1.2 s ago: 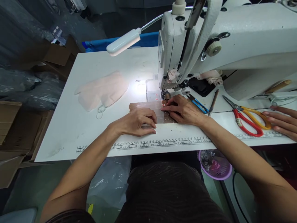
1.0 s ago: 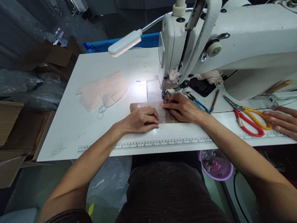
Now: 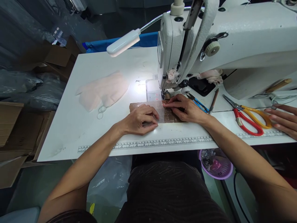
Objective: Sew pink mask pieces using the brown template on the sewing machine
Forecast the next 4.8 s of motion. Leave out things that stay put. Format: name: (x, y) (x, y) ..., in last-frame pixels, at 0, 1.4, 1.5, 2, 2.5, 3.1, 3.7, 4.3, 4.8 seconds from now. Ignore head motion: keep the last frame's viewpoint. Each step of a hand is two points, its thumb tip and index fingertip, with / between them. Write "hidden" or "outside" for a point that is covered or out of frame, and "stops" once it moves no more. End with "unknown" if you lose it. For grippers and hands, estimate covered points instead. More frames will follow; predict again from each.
sheer pink fabric piece: (155, 113) (156, 108) (156, 108) (156, 109) (156, 109) (157, 108) (157, 102) (155, 99) (158, 102)
left hand: (156, 126)/(157, 129) (160, 105)/(161, 101) (160, 105)/(162, 99) (159, 106)/(162, 99) (160, 106)/(163, 99) (160, 111)/(160, 108) (161, 107)/(161, 101) (154, 88)/(154, 86) (159, 111)/(160, 113)
right hand: (173, 109)/(162, 108) (169, 111)/(161, 108) (169, 111)/(161, 108) (170, 111)/(161, 108) (170, 111)/(161, 109) (170, 112)/(161, 108) (173, 110)/(163, 103) (177, 107)/(170, 104) (172, 107)/(168, 106)

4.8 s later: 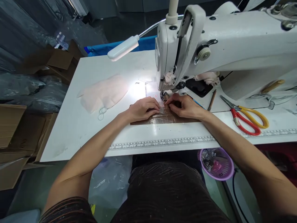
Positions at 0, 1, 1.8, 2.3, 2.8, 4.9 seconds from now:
sheer pink fabric piece: (157, 103) (156, 101) (156, 100) (154, 97) (155, 95) (148, 75)
left hand: (158, 112)/(159, 114) (159, 112)/(159, 112) (158, 113)/(159, 113) (156, 116)/(159, 115) (156, 114)/(160, 109) (144, 73)/(148, 72)
right hand: (170, 108)/(166, 107) (169, 108)/(162, 103) (170, 109)/(161, 104) (169, 111)/(160, 107) unknown

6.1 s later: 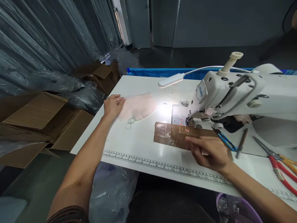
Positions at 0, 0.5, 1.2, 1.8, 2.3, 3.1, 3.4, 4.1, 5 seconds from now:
sheer pink fabric piece: (124, 108) (128, 111) (199, 162) (191, 136) (178, 134) (175, 134) (172, 134) (180, 138) (181, 136)
left hand: (126, 100)/(126, 100) (128, 103)/(130, 104) (196, 158)/(193, 154) (178, 139)/(181, 135) (179, 124)/(174, 125) (172, 128)/(168, 116) (169, 125)/(165, 116) (182, 159)/(182, 154) (180, 151)/(180, 153)
right hand: (193, 146)/(186, 139) (186, 145)/(179, 140) (199, 181)/(184, 165) (200, 136)/(208, 137) (181, 125)/(178, 128) (192, 135)/(185, 128) (191, 138)/(181, 133) (194, 138)/(184, 135) (196, 139)/(186, 135)

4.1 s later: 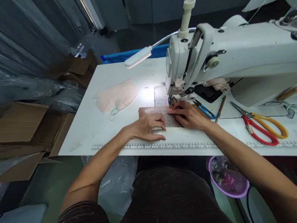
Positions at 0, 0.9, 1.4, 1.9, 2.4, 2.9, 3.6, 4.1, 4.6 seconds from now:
sheer pink fabric piece: (161, 118) (163, 117) (163, 115) (163, 116) (163, 113) (164, 112) (164, 112) (165, 112) (164, 110)
left hand: (165, 137)/(164, 133) (163, 130)/(164, 132) (163, 131)/(164, 133) (163, 131)/(164, 133) (165, 115)/(167, 112) (167, 111)/(169, 102) (167, 112)/(169, 103) (168, 113)/(168, 109) (165, 113)/(168, 108)
right hand: (176, 115)/(167, 115) (177, 116)/(168, 114) (177, 116)/(168, 114) (177, 121)/(168, 121) (177, 121)/(169, 120) (176, 116)/(168, 111) stops

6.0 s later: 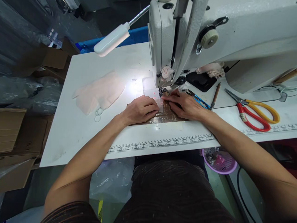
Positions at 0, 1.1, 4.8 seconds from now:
sheer pink fabric piece: (155, 99) (152, 93) hidden
left hand: (157, 112)/(158, 112) (157, 114)/(159, 111) (92, 96)/(96, 96)

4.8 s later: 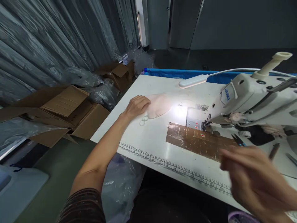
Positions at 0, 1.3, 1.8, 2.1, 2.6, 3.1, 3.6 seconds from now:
sheer pink fabric piece: (151, 107) (202, 141) (204, 139) (204, 137) (199, 139) (204, 141) (195, 134)
left hand: (150, 105)/(151, 106) (203, 131)/(194, 129) (201, 124)/(192, 123) (199, 118)/(191, 122) (195, 124)/(190, 118) (201, 143)/(199, 131) (194, 138)/(190, 122)

